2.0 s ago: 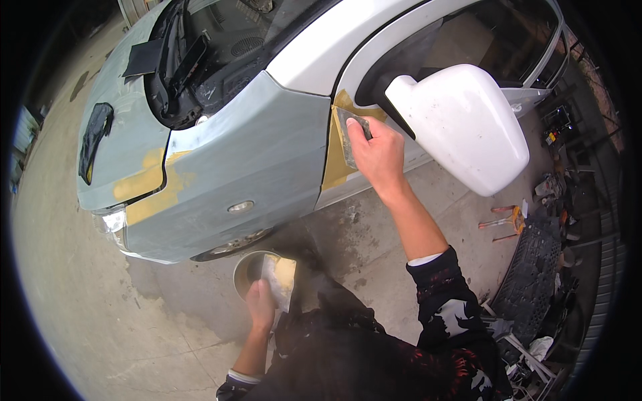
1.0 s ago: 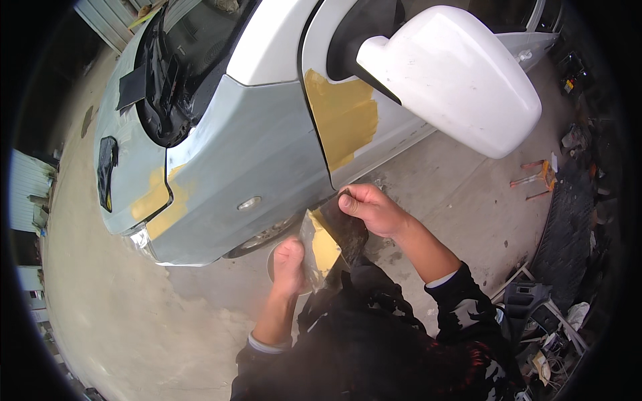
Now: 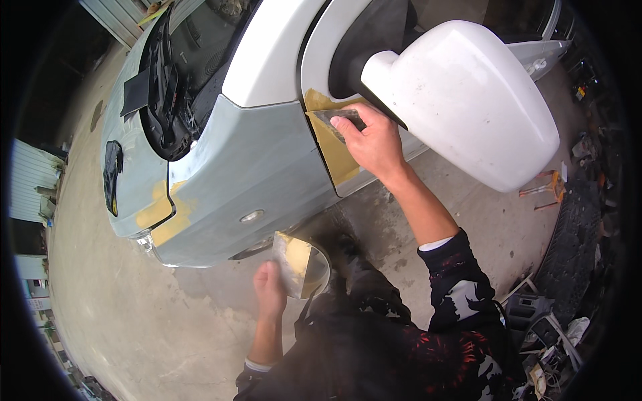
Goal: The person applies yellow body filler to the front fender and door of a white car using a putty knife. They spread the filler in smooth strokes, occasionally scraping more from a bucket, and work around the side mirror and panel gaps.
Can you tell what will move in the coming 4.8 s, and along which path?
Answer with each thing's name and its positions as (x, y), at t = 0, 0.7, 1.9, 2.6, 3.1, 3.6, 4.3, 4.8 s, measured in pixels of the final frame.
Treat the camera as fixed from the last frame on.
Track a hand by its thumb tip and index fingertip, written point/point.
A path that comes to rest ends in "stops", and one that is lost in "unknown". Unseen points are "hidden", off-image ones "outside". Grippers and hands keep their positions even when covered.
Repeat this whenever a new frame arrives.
dark rectangular filler spreader: (336, 120) (351, 123) (347, 259) (366, 233) (320, 233) (307, 174) stops
metal putty knife loaded with yellow filler: (292, 263) (299, 264) (307, 271) (299, 235) (230, 147) (200, 108) (198, 113) (202, 114)
left hand: (269, 261)/(283, 269) (277, 261)/(289, 272) (282, 265)/(289, 274) (278, 235)/(280, 235) (207, 149)/(209, 153) (176, 113)/(183, 116) (175, 117)/(181, 122) (179, 119)/(183, 127)
right hand: (335, 119)/(340, 114) (339, 135)/(319, 121) (349, 236)/(337, 225) (343, 251)/(342, 243) (308, 240)/(309, 229) (287, 180)/(305, 164) (287, 181)/(301, 161) (281, 183)/(295, 162)

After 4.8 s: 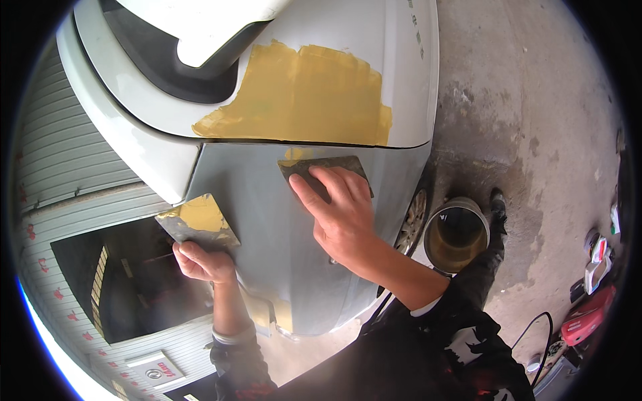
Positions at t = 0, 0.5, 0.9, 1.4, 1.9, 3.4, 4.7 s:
dark rectangular filler spreader: (325, 175) (318, 120) (325, 113) (366, 150) (337, 168) (351, 176) (370, 165)
left hand: (181, 246)/(199, 243) (188, 243)/(206, 247) (187, 246)/(206, 246) (183, 247)/(201, 245) (179, 244)/(196, 245) (172, 245)/(188, 239) (173, 244)/(188, 238)
right hand: (319, 205)/(295, 179) (329, 157)/(306, 160) (337, 156)/(314, 158) (378, 171)/(350, 155) (334, 193)/(313, 168) (344, 200)/(329, 175) (367, 186)/(354, 161)

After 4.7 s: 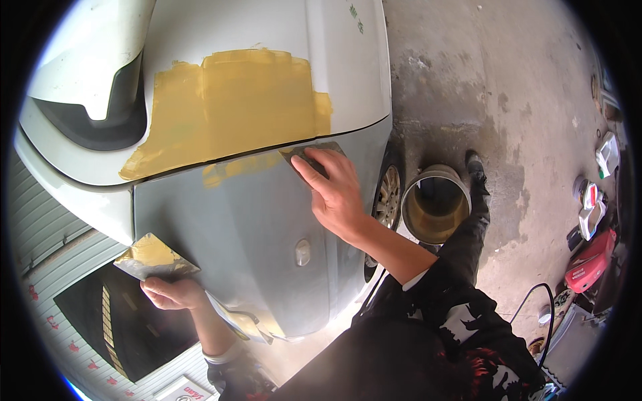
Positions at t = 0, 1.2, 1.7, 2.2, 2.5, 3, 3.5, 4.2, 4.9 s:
dark rectangular filler spreader: (314, 159) (326, 170) (337, 169) (307, 167) (252, 186) (278, 180) (365, 162) (395, 173) (481, 80)
metal putty knife loaded with yellow filler: (155, 259) (153, 259) (152, 258) (156, 256) (155, 254) (157, 251) (158, 253) (173, 238) (444, 109)
left hand: (143, 281)/(157, 270) (140, 279)/(156, 271) (139, 279)/(155, 271) (143, 280)/(162, 275) (142, 278)/(160, 273) (143, 275)/(165, 278) (145, 276)/(165, 274) (158, 263)/(171, 261) (435, 134)/(441, 135)
right hand: (317, 181)/(293, 160) (326, 186)/(307, 168) (334, 178)/(329, 154) (300, 179)/(302, 156) (252, 209)/(253, 173) (289, 197)/(282, 170) (370, 168)/(364, 152) (401, 179)/(394, 162) (474, 67)/(455, 68)

